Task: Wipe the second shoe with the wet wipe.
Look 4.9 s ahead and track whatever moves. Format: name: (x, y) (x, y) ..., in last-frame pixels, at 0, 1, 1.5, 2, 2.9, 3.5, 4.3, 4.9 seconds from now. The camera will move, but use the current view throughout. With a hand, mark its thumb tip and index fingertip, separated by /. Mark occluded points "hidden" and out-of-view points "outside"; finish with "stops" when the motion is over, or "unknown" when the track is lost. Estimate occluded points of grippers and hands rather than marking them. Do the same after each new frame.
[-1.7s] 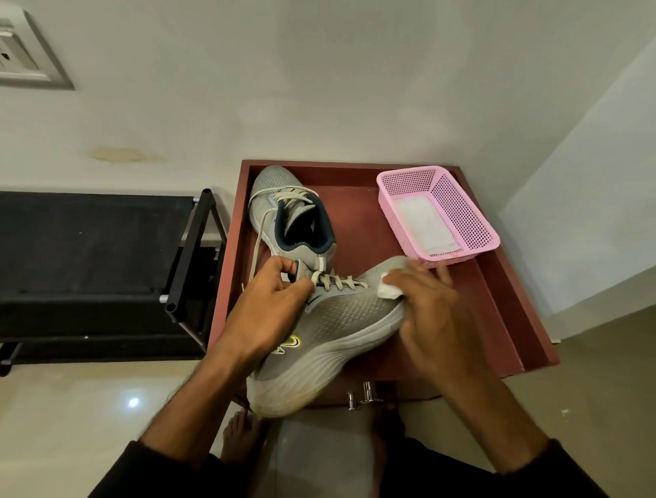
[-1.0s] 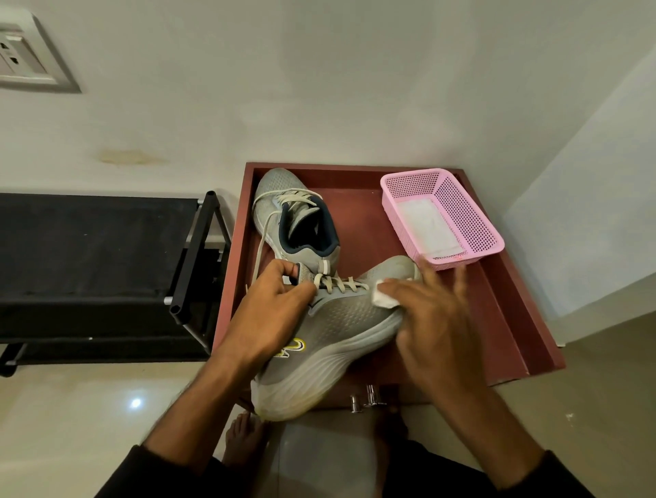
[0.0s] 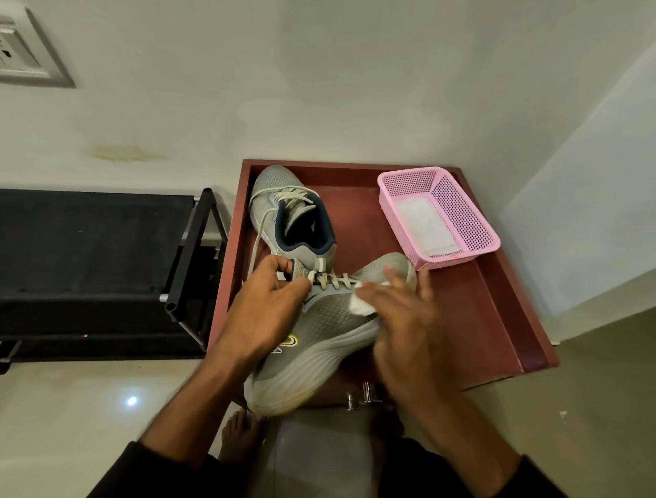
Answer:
white wet wipe: (361, 302) (328, 340) (381, 296) (387, 286) (385, 279) (380, 288) (380, 294) (398, 277)
left hand: (306, 280)/(306, 274) (289, 271)/(289, 270) (290, 273)/(290, 274) (289, 274)/(290, 275) (289, 274)/(291, 278) (290, 274)/(292, 279) (292, 273)/(294, 278) (318, 275)/(326, 304)
right hand: (387, 317)/(354, 289) (375, 333)/(332, 313) (422, 317)/(381, 278) (419, 309)/(385, 270) (417, 303)/(387, 263) (418, 304)/(384, 264) (417, 308)/(380, 267) (409, 288)/(395, 259)

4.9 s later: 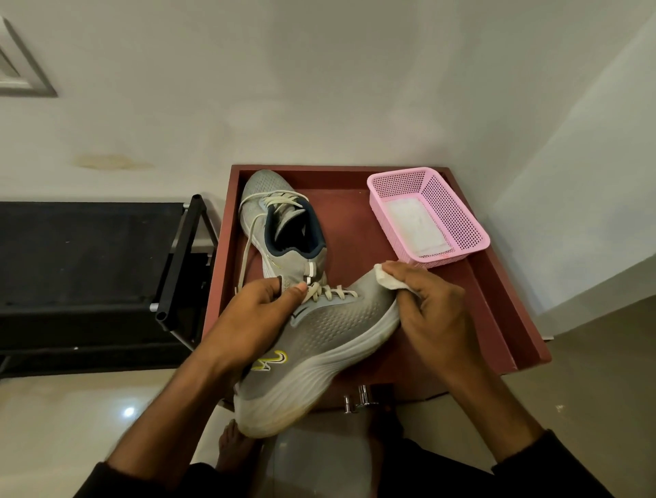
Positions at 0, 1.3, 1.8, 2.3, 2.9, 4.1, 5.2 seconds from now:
grey sneaker: (316, 341) (314, 341) (324, 311) (325, 314) (310, 337) (307, 330) (304, 327)
white wet wipe: (388, 278) (352, 302) (278, 337) (260, 366) (314, 313) (307, 342) (283, 399)
left hand: (308, 280)/(316, 308) (301, 303)/(301, 312) (294, 286)/(284, 320) (293, 284)/(281, 322) (295, 285)/(284, 321) (294, 285)/(285, 316) (282, 280)/(273, 312)
right hand: (400, 289)/(385, 261) (373, 310)/(351, 289) (303, 350)/(282, 314) (295, 353)/(272, 328) (342, 323)/(309, 300) (332, 323)/(297, 326) (320, 366)/(277, 377)

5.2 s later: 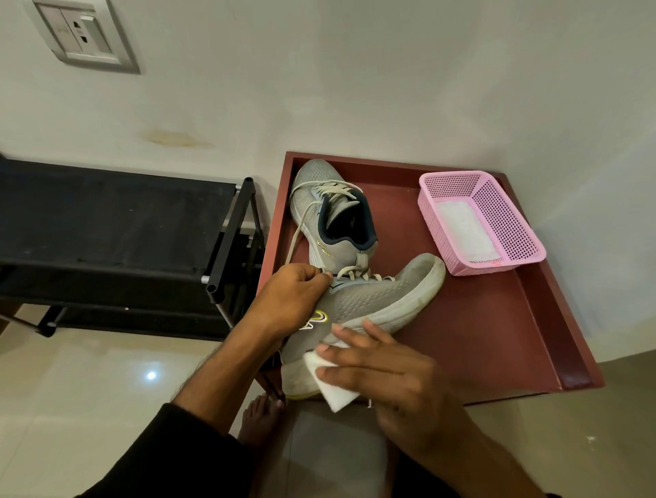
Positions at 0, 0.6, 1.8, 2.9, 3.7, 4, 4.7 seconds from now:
white wet wipe: (331, 382) (379, 322) (379, 316) (427, 279) (438, 275) (434, 277) (432, 280)
right hand: (368, 355)/(327, 360) (424, 323)/(376, 302) (423, 320)/(379, 297) (460, 305)/(428, 268) (471, 304)/(441, 262) (465, 304)/(437, 265) (462, 301)/(435, 265)

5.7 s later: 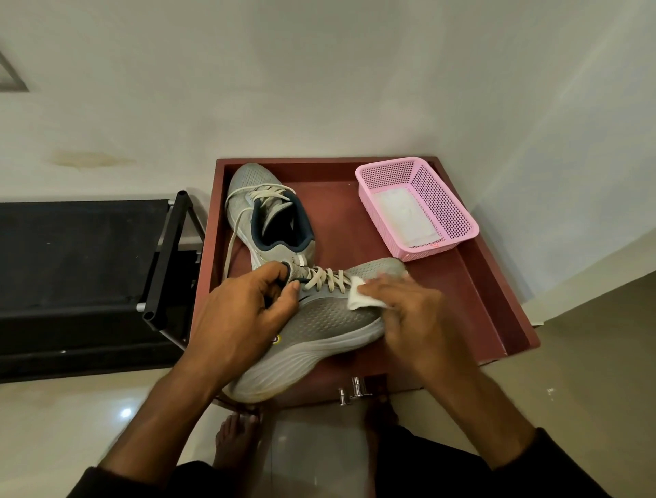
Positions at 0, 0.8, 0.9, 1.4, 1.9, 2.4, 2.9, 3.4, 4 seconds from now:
grey sneaker: (310, 327) (319, 332) (318, 333) (329, 337) (331, 336) (305, 326) (304, 325) (299, 325) (298, 324)
white wet wipe: (362, 296) (383, 288) (383, 288) (376, 292) (391, 263) (366, 298) (364, 300) (377, 300) (377, 302)
left hand: (300, 282)/(288, 301) (314, 273)/(294, 319) (315, 275)/(293, 320) (337, 296)/(349, 312) (335, 294)/(369, 308) (315, 281)/(338, 298) (309, 282)/(332, 296) (306, 281)/(329, 294) (303, 281)/(327, 291)
right hand: (384, 306)/(359, 284) (397, 295)/(382, 275) (399, 293)/(383, 274) (383, 294)/(369, 278) (399, 273)/(394, 249) (373, 307)/(363, 289) (365, 316)/(358, 296) (378, 312)/(374, 305) (373, 316)/(370, 305)

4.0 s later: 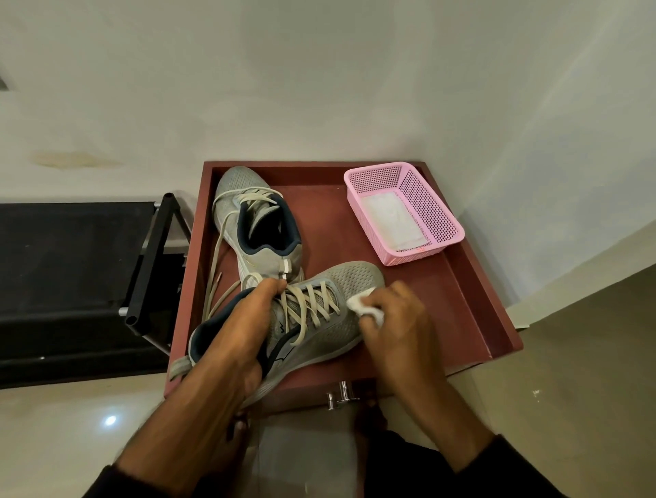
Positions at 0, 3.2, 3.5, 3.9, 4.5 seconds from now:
white wet wipe: (364, 306) (340, 306) (348, 291) (347, 322) (316, 331)
left hand: (289, 285)/(314, 295) (282, 301)/(295, 306) (275, 295)/(292, 294) (293, 287)/(317, 299) (285, 276)/(320, 294)
right hand: (359, 320)/(356, 309) (341, 317)/(335, 293) (352, 301)/(344, 286) (342, 324)/(344, 326) (320, 339)/(319, 331)

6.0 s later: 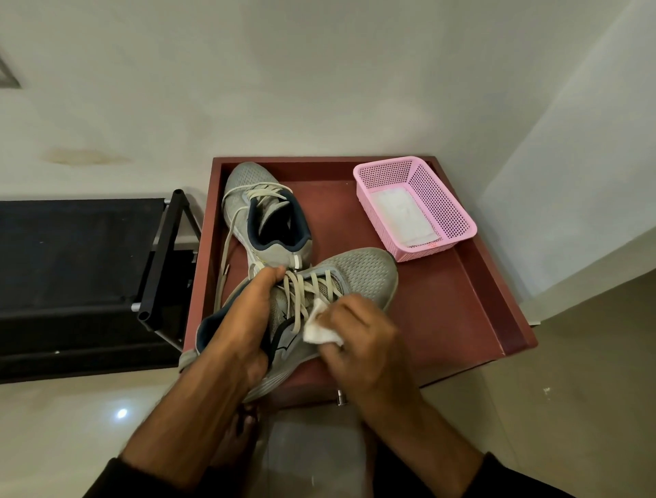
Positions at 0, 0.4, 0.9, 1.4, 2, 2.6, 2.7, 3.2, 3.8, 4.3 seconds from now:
grey sneaker: (290, 318) (292, 318) (297, 318) (302, 322) (300, 315) (305, 307) (312, 306) (305, 306) (304, 308) (300, 312)
white wet wipe: (319, 327) (343, 294) (374, 275) (387, 269) (372, 274) (362, 273) (401, 267) (385, 270) (344, 285) (372, 276)
left hand: (290, 268)/(323, 284) (294, 273)/(323, 286) (297, 277)/(317, 285) (311, 281)/(334, 292) (326, 283)/(345, 303) (347, 304)/(365, 311) (352, 308)/(380, 302) (345, 290)/(363, 300) (339, 310)/(358, 317) (357, 331)/(367, 320)
right hand: (323, 331)/(321, 328) (354, 309)/(345, 283) (377, 283)/(373, 261) (391, 278)/(385, 257) (381, 279)/(372, 257) (380, 282)/(362, 263) (411, 270)/(399, 252) (402, 277)/(388, 256) (368, 292)/(348, 274) (397, 279)/(376, 263)

